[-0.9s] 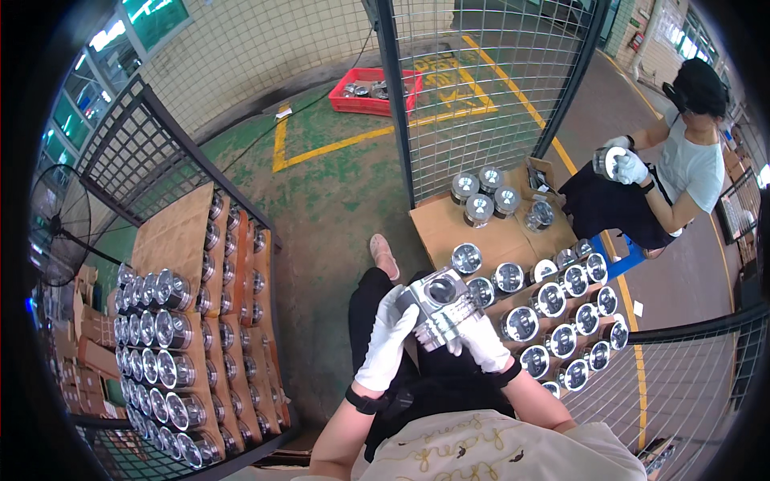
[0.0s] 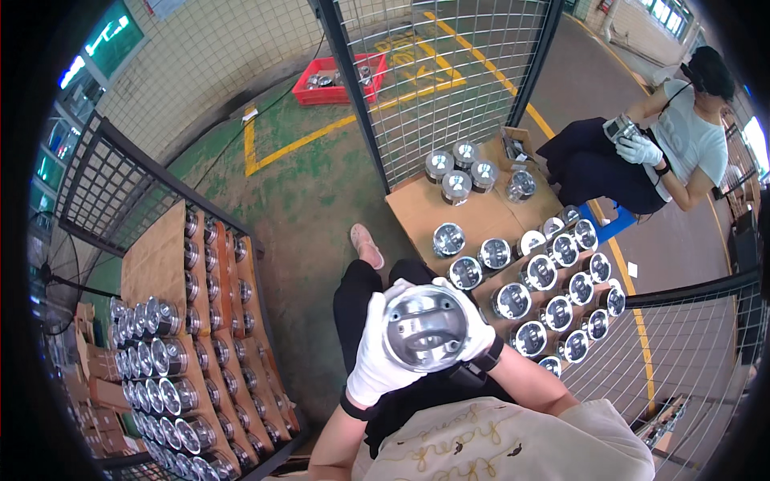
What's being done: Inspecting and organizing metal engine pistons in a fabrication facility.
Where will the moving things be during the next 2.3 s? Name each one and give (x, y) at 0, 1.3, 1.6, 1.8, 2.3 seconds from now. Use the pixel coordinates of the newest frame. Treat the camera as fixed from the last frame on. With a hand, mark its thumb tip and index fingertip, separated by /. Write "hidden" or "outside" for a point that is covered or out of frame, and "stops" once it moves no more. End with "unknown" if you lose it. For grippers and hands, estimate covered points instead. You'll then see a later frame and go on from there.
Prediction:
shiny metal engine piston: (425, 328) (472, 175) (467, 172) (453, 134) (453, 134)
left hand: (418, 335)/(386, 280) (345, 287)/(330, 266) (344, 287)/(333, 266) (351, 277)/(343, 261) (350, 277)/(342, 263)
right hand: (442, 282)/(419, 287) (490, 228)/(487, 235) (482, 237)/(480, 240) (461, 205)/(456, 214) (485, 191)/(487, 185)

